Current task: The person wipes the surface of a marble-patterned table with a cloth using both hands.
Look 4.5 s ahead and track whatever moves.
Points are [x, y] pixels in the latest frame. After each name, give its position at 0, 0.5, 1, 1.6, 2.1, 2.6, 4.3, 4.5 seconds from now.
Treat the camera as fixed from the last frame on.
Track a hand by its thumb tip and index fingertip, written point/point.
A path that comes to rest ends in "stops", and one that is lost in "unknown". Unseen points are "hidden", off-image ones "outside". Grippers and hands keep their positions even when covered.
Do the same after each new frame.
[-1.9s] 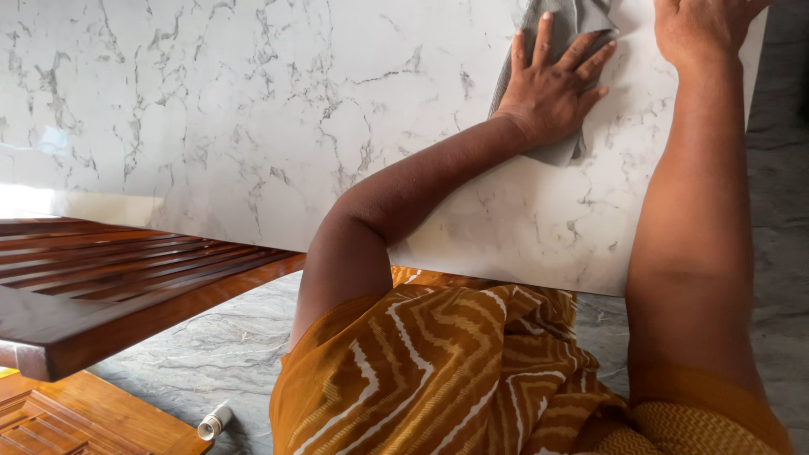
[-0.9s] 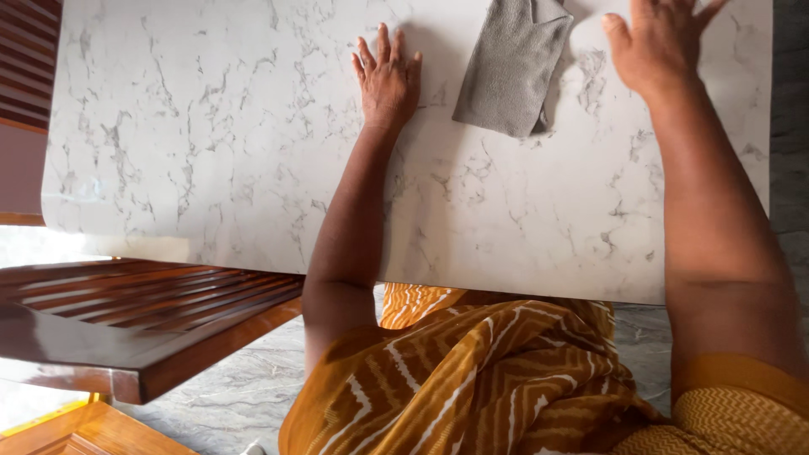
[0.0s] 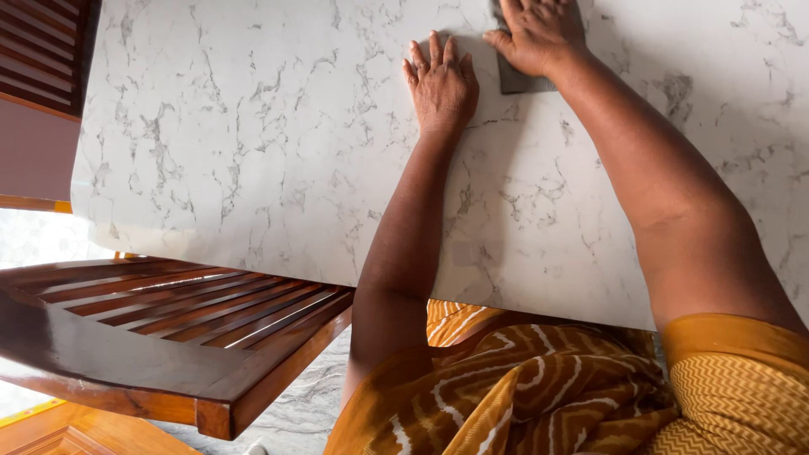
grey cleaning cloth: [536, 35] [528, 165] [540, 273] [617, 85] [661, 61] [707, 36] outside [752, 89]
left hand: [466, 55]/[447, 38] [455, 41]/[441, 25] [464, 46]/[454, 41] [476, 55]/[448, 35] [483, 54]/[445, 30] [485, 52]/[448, 30] [480, 55]/[447, 29] [479, 58]/[444, 30]
right hand: [483, 36]/outside [489, 202]/[474, 148] [541, 327]/[498, 294] [585, 111]/[574, 67] unknown

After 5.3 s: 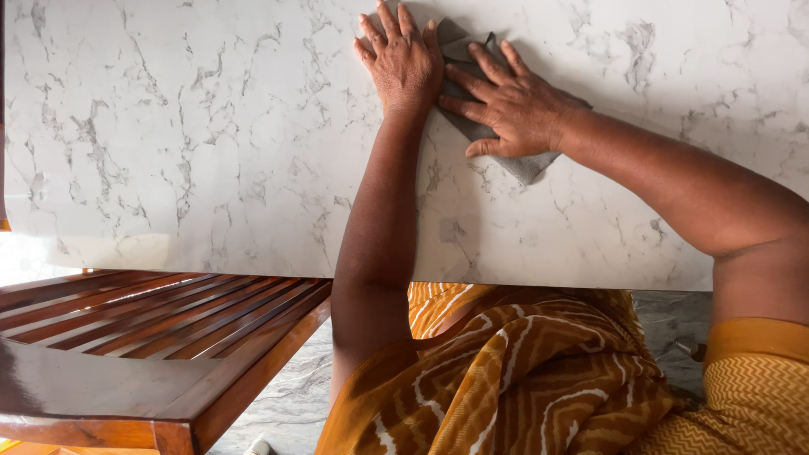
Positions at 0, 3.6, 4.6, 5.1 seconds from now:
grey cleaning cloth: [506, 104] [421, 24] outside outside
left hand: [430, 25]/[398, 4] [450, 19]/outside outside unknown
right hand: [468, 155]/[444, 103] outside outside outside

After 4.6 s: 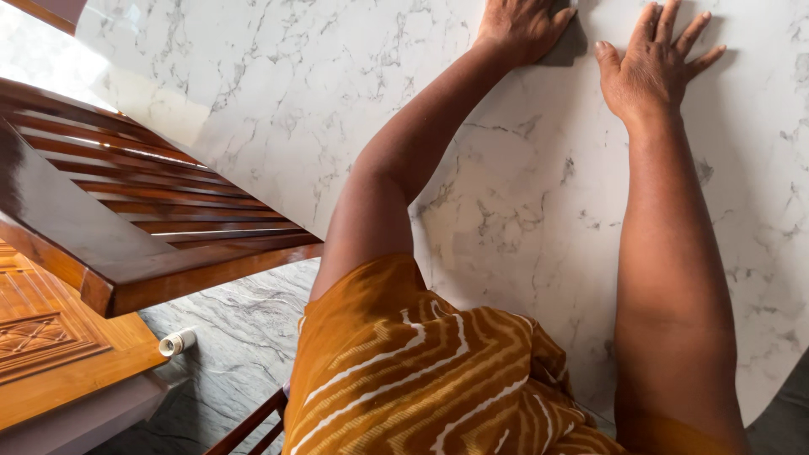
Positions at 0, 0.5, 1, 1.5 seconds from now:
grey cleaning cloth: [541, 20] [478, 5] outside [372, 65]
right hand: [600, 46]/[661, 3] [598, 56]/[650, 16] [598, 54]/[655, 14] [598, 58]/[657, 10]

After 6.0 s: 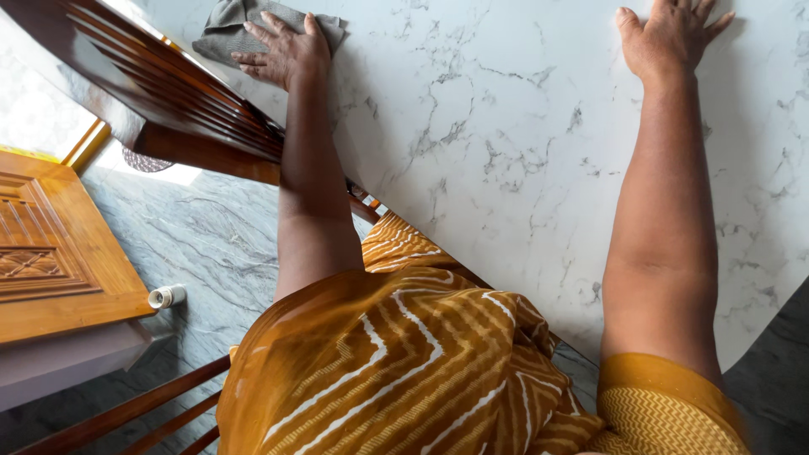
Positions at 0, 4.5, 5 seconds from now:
right hand: [622, 9]/outside [647, 14]/outside [649, 18]/outside

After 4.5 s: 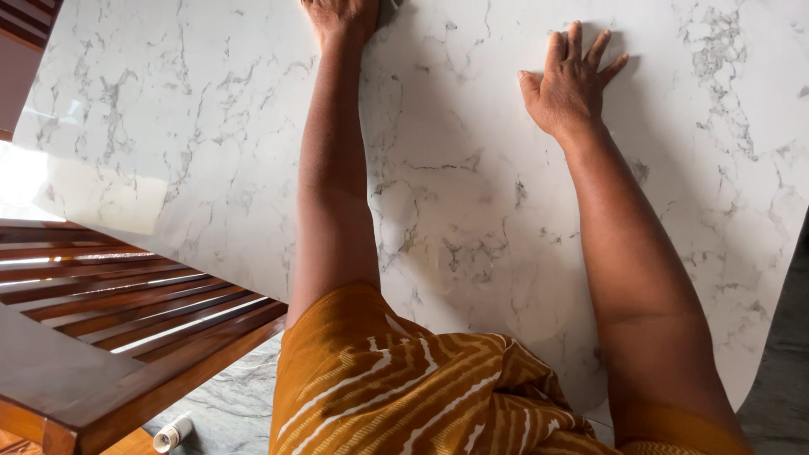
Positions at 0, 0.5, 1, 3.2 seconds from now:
right hand: [523, 75]/[561, 34] [526, 77]/[562, 38] [558, 39]/[564, 29] unknown

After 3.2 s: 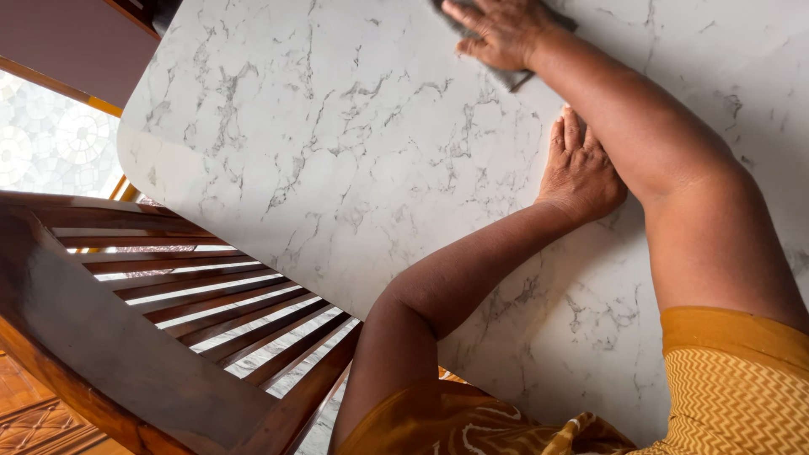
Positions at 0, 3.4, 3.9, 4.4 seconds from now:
left hand: [625, 164]/[610, 112] [627, 180]/[613, 135] [626, 181]/[614, 138] [623, 184]/[616, 142]

